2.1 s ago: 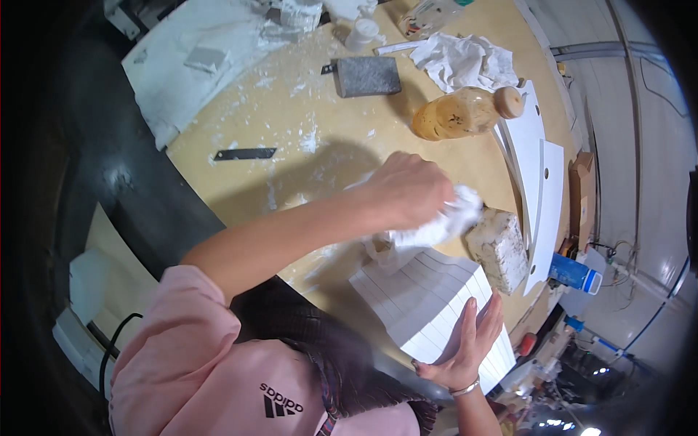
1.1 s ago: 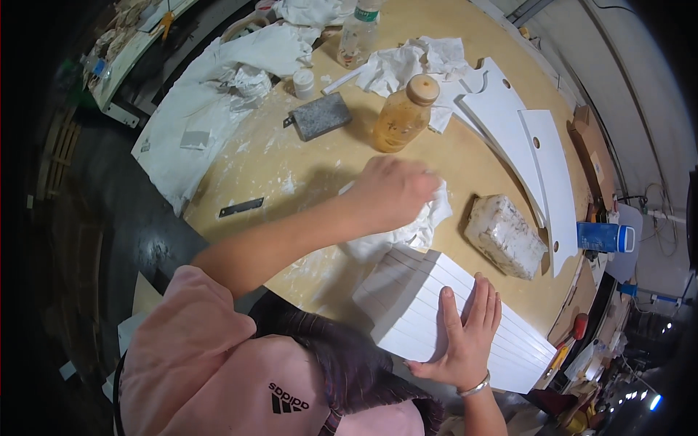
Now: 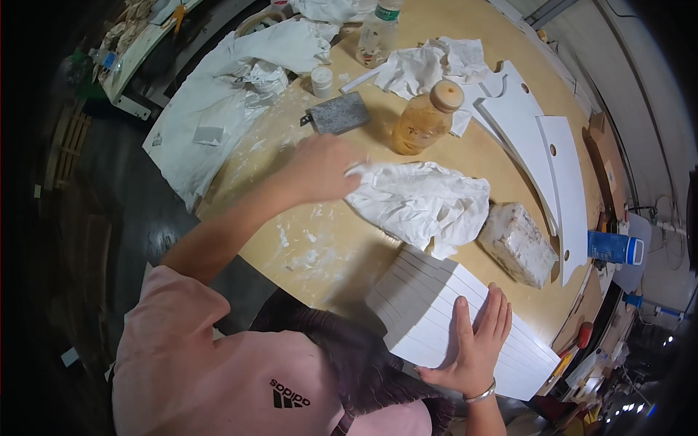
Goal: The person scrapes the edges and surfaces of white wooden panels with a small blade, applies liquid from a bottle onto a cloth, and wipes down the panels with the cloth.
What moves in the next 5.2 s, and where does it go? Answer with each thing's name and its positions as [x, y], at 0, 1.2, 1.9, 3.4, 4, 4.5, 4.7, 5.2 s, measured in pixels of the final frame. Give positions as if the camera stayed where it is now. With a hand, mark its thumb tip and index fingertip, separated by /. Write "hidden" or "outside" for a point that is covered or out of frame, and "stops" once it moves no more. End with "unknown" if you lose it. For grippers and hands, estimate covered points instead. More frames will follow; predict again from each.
white wiping cloth: [420, 204] [414, 202] [414, 202] [417, 238] [426, 231] [424, 239] [416, 237] [418, 244]
plastic bottle of amber liquid: [425, 119] [337, 136] [337, 134] [415, 102] stops
stack of white wooden panels: [453, 318] [451, 317] [451, 316] [450, 319] [440, 309] stops
left hand: [360, 178]/[364, 158] [361, 149]/[381, 149] [366, 150]/[376, 154] [412, 292]/[426, 286] [415, 297]/[427, 283] [411, 322]/[420, 309] [401, 314]/[409, 307] [401, 322]/[410, 309]
right hand: [414, 364]/[461, 303] [415, 361]/[457, 302] [415, 362]/[457, 303] [423, 366]/[473, 296] [433, 377]/[486, 301] [434, 373]/[488, 301] unknown

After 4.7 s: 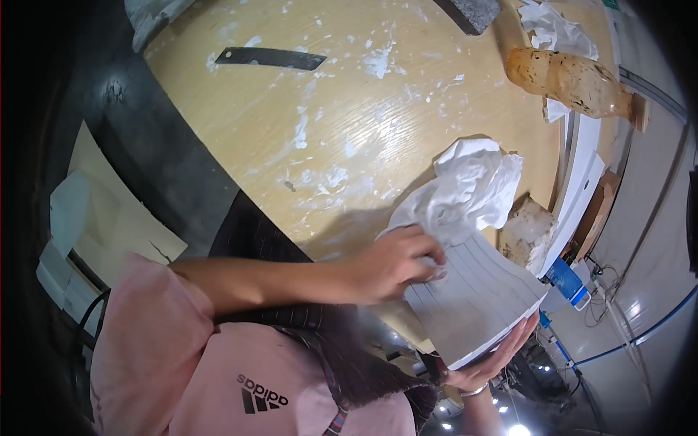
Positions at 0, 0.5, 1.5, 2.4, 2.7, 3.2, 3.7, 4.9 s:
white wiping cloth: [460, 196] [458, 206] [475, 183] [468, 194] [471, 181] [472, 187] [476, 168] [479, 212]
stack of white wooden panels: [476, 299] [475, 301] [477, 299] [481, 304] [479, 297] hidden hidden [463, 292]
left hand: [425, 291]/[441, 289] [423, 302]/[441, 292] [458, 270]/[465, 267] [463, 273]/[468, 274] [464, 261]/[470, 260] [473, 267]/[481, 269] [464, 249]/[465, 245] [463, 335]/[491, 349]

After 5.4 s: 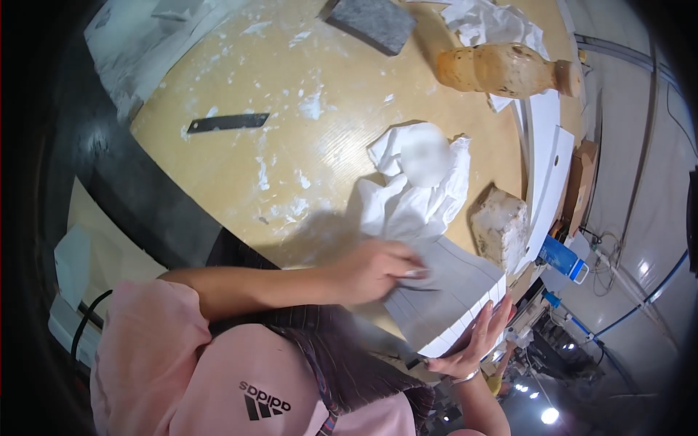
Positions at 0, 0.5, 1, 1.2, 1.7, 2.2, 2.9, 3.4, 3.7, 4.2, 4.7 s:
white wiping cloth: [420, 185] [436, 203] [425, 186] [420, 177] [429, 153] [429, 153] [429, 153] [429, 153] [429, 153] [442, 164] [402, 202]
stack of white wooden panels: [437, 296] [437, 304] [446, 303] [441, 294] [454, 311] [426, 290] [397, 290] [385, 288] [388, 283] [425, 307] [425, 307]
left hand: [413, 287]/[437, 287] [441, 290]/[461, 289] [453, 272]/[461, 271] [424, 251]/[427, 252] [444, 258]/[456, 236] [406, 210]/[421, 209] [457, 228]/[445, 235] [462, 247]/[442, 245] [445, 243]/[433, 239] [416, 186]/[421, 172] [411, 225]/[415, 207]

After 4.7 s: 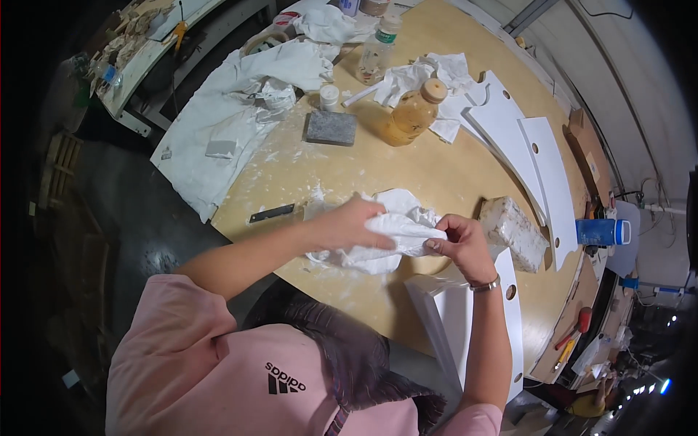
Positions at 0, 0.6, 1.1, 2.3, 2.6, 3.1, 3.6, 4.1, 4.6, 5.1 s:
white wiping cloth: [384, 231] [377, 224] [376, 220] [376, 219] [367, 197] [371, 221] [417, 244] [409, 247] [407, 237] [408, 237]
plastic bottle of amber liquid: [412, 113] [419, 114] [433, 213] [441, 206] [452, 151] [436, 133] stops
stack of white wooden panels: [464, 327] [464, 327] [464, 327] [464, 327] [464, 327] [464, 327] [473, 317] [479, 315] [477, 329] [472, 324]
left hand: [387, 240]/[393, 231] [374, 222]/[384, 211] [377, 203]/[389, 197] [371, 201]/[381, 204] [356, 183]/[368, 180] [407, 251]/[416, 247] [451, 287]/[454, 275] [446, 290]/[445, 287] [449, 280]/[421, 286] [447, 272]/[417, 274]
right hand: [430, 242]/[436, 236] [404, 130]/[425, 106] [455, 235]/[455, 202] [467, 221]/[466, 206] [438, 175]/[453, 146] [493, 223]/[511, 203] [510, 271]/[512, 291] [512, 276]/[511, 292] [534, 396]/[523, 390] [503, 395]/[495, 385]

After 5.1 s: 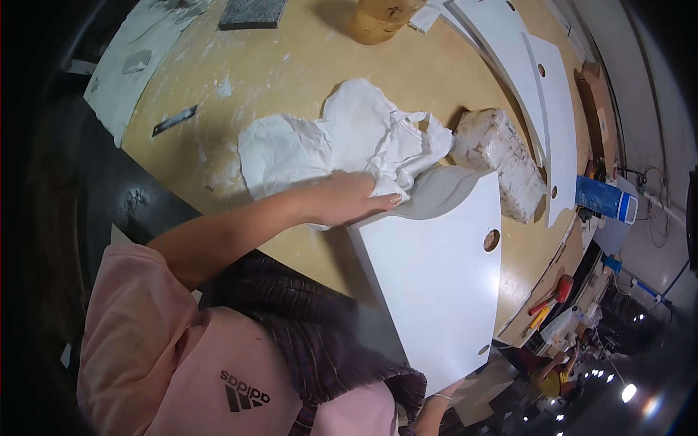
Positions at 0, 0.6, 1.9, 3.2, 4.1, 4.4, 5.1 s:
white wiping cloth: [347, 147] [308, 185] [305, 177] [310, 203] [290, 194] [319, 202] [339, 196]
stack of white wooden panels: [434, 272] [416, 272] [407, 278] [415, 269] [404, 264] [405, 271] [422, 273]
left hand: [397, 201]/[360, 200] [362, 237]/[331, 256] [377, 178]/[367, 166] [341, 287]/[353, 254] [344, 230]/[334, 219] [360, 252]/[371, 239] [388, 256]/[406, 223]
right hand: [465, 360]/[457, 346] [497, 340]/[484, 328] [516, 304]/[529, 282] [461, 216]/[479, 194] [445, 236]/[469, 201] [442, 233]/[471, 201] [452, 246]/[480, 213]

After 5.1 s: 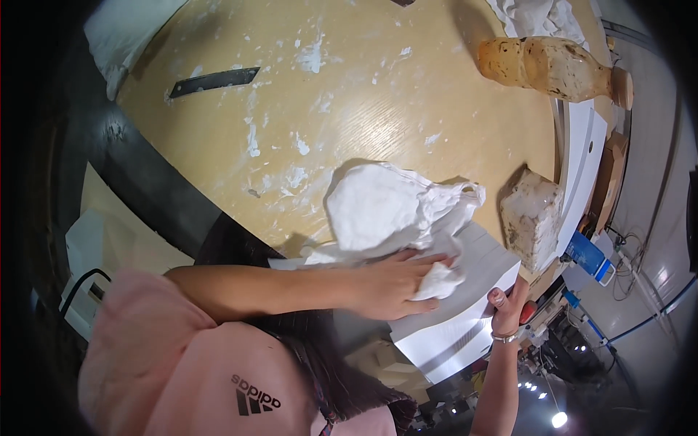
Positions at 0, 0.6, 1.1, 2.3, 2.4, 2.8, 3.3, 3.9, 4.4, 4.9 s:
white wiping cloth: [398, 218] [424, 219] [432, 215] [393, 231] [399, 231] [381, 209] [330, 210] [384, 225] [353, 234] [349, 261]
stack of white wooden panels: [456, 305] [458, 318] [444, 319] [463, 313] [463, 313] [453, 303] [450, 295] [452, 300] [451, 296] [447, 285]
left hand: [445, 298]/[457, 263] [452, 317]/[476, 280] [478, 295]/[505, 258] [430, 325]/[443, 301] [456, 317]/[477, 288] [439, 287]/[426, 273] [362, 261]/[339, 251] [428, 293]/[422, 266] [390, 302]/[391, 283] [346, 312]/[359, 303]
right hand: [490, 292]/[506, 256] [497, 292]/[507, 257] [490, 299]/[503, 255] [499, 293]/[507, 257] [501, 291]/[509, 255] [499, 292]/[512, 253] [503, 290]/[511, 255] [496, 271]/[509, 255] [494, 270]/[507, 258] [497, 279]/[510, 263]

